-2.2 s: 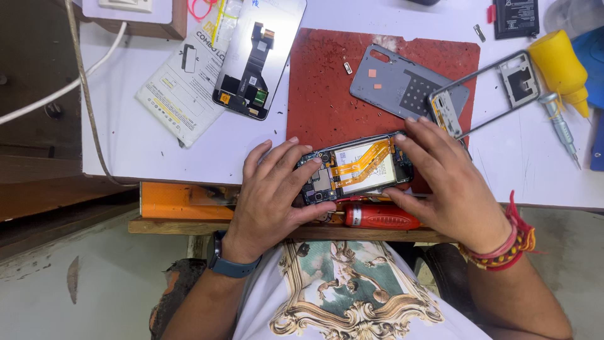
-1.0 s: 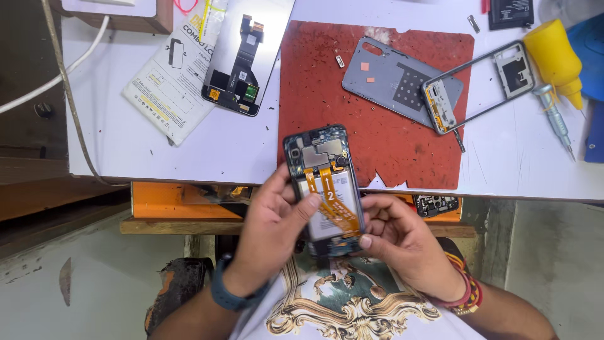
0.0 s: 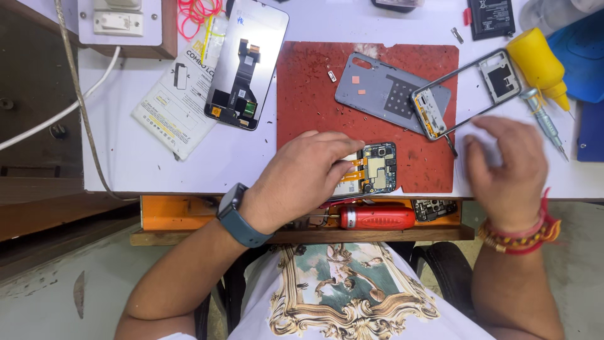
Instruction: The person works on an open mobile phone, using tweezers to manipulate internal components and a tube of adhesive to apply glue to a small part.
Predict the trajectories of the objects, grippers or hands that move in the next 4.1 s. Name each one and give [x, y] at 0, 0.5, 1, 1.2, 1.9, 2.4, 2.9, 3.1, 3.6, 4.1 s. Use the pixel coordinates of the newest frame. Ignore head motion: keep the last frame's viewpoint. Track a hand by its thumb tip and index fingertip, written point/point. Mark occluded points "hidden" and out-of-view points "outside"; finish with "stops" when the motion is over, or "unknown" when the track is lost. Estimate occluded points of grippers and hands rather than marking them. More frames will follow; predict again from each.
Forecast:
open phone with orange flex cables: [342, 171] [339, 168] [342, 166] [343, 165] [347, 162] [347, 162] [347, 162] [347, 163] [350, 152] [351, 152]
gray phone mid-frame: [466, 95] [465, 91] [459, 91] [490, 81] [471, 94] stops
left hand: [348, 164]/[360, 145] [339, 162]/[347, 142] [310, 173]/[313, 142] [313, 201]/[312, 163] [314, 197]/[310, 171] [310, 191]/[310, 171] [305, 195]/[310, 161] [312, 195]/[309, 161] [310, 189]/[306, 172] [306, 193]/[306, 185]
right hand: [473, 139]/[479, 128] [482, 123]/[476, 111] [496, 131]/[484, 119] [506, 138]/[496, 126] [345, 196]/[352, 183] [346, 192]/[348, 183] [351, 199]/[354, 189] [386, 184]/[392, 180] [536, 123]/[545, 115] [386, 194]/[386, 191]

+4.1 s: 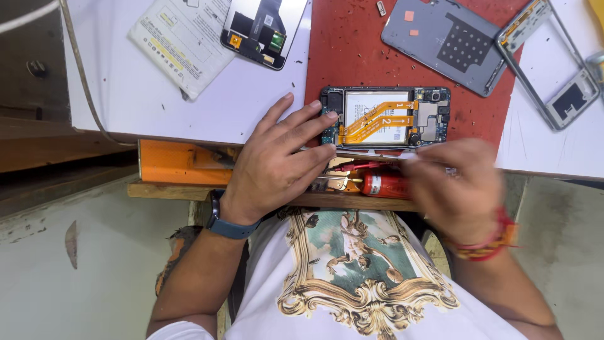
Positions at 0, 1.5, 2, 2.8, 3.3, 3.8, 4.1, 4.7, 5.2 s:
left hand: [328, 161]/[329, 153] [345, 153]/[333, 150] [344, 150]/[330, 150] [343, 150]/[336, 144] [341, 151]/[336, 144] [340, 149]/[336, 142] [340, 150]/[335, 145] [342, 149]/[338, 140] [343, 149]/[338, 140]
right hand: [413, 169]/[416, 166] [403, 142]/[421, 132] [433, 140]/[441, 132] [424, 142]/[431, 134] [418, 146]/[429, 135] [370, 155]/[382, 145] [367, 148]/[377, 140] [373, 152]/[380, 146] [471, 159]/[484, 156]

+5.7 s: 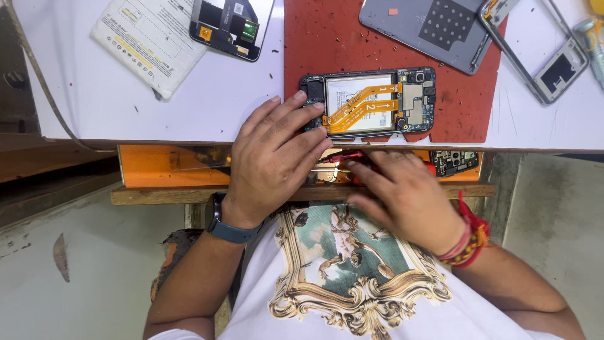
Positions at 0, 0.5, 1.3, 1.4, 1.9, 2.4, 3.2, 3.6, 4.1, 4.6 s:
metal tweezers: hidden hidden [390, 236] [390, 246] [394, 253] [411, 192] [390, 190] stops
left hand: [326, 146]/[322, 133] [323, 147]/[321, 134] [357, 211]/[361, 178] [351, 209]/[371, 182] [347, 211]/[363, 188] [315, 154]/[323, 141] [316, 154]/[320, 140] [315, 156]/[322, 145] [316, 154]/[317, 146] [316, 149]/[318, 136]
right hand: [350, 202]/[354, 164] [350, 198]/[355, 157] [404, 219]/[396, 208] [393, 221]/[380, 211] [377, 253]/[367, 217] [370, 169]/[385, 163] [354, 169]/[365, 163] [353, 168]/[364, 164] [348, 168]/[361, 164] [347, 167]/[360, 163]

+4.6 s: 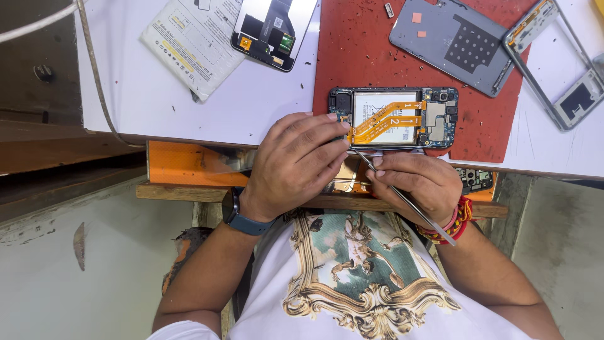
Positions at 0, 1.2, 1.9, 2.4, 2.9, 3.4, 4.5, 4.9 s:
metal tweezers: [408, 200] [397, 195] [395, 197] [391, 205] [387, 197] [385, 199] [399, 194] [398, 191]
left hand: [341, 156]/[345, 144] [341, 153]/[338, 139] [341, 158]/[343, 146] [341, 160]/[343, 145] [342, 159]/[343, 146] [344, 159]/[345, 146] [358, 150]/[344, 150] [358, 151]/[346, 150]
right hand: [369, 176]/[383, 173] [359, 172]/[371, 169] [359, 172]/[371, 172] [360, 179]/[372, 179] [372, 168]/[360, 155] [370, 166]/[358, 149] [386, 167]/[381, 149] [385, 167]/[375, 149]

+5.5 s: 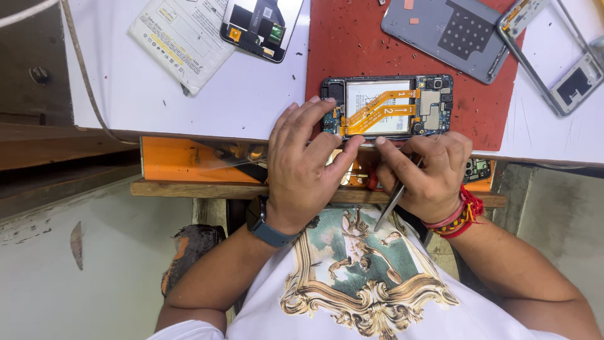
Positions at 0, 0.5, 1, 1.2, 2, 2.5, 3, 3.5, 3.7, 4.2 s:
metal tweezers: [398, 189] [413, 189] [466, 195] [474, 198] [459, 192] [462, 192] [500, 175] [496, 177] stops
left hand: [358, 142]/[337, 144] [355, 142]/[351, 121] [361, 153]/[378, 135] [378, 153]/[377, 136] [382, 146]/[375, 135] stops
right hand: [383, 162]/[379, 143] [401, 159]/[397, 141] [446, 160]/[451, 145] [436, 166]/[451, 162] [422, 156]/[443, 165] [426, 157]/[447, 166] [443, 154]/[462, 157] [440, 150]/[458, 156] stops

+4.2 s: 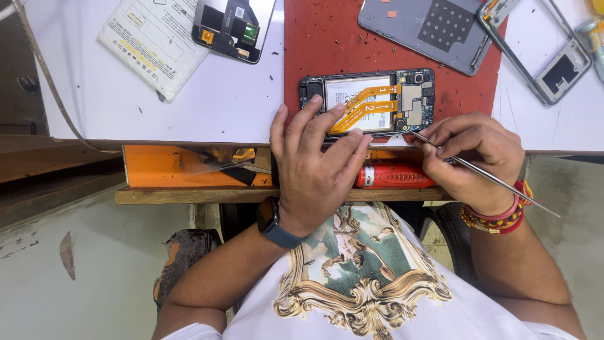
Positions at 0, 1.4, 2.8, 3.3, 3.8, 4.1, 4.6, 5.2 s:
metal tweezers: [484, 174] [468, 185] [477, 187] [464, 187] [458, 188] [453, 188] [444, 189] [446, 189]
left hand: [364, 145]/[359, 134] [398, 144]/[393, 131] stops
right hand: [425, 146]/[445, 154] [418, 151]/[443, 159] [444, 143]/[460, 150] [417, 148]/[440, 159] [415, 149]/[437, 163] [414, 149]/[435, 165] [405, 147]/[426, 166] [404, 149]/[426, 165]

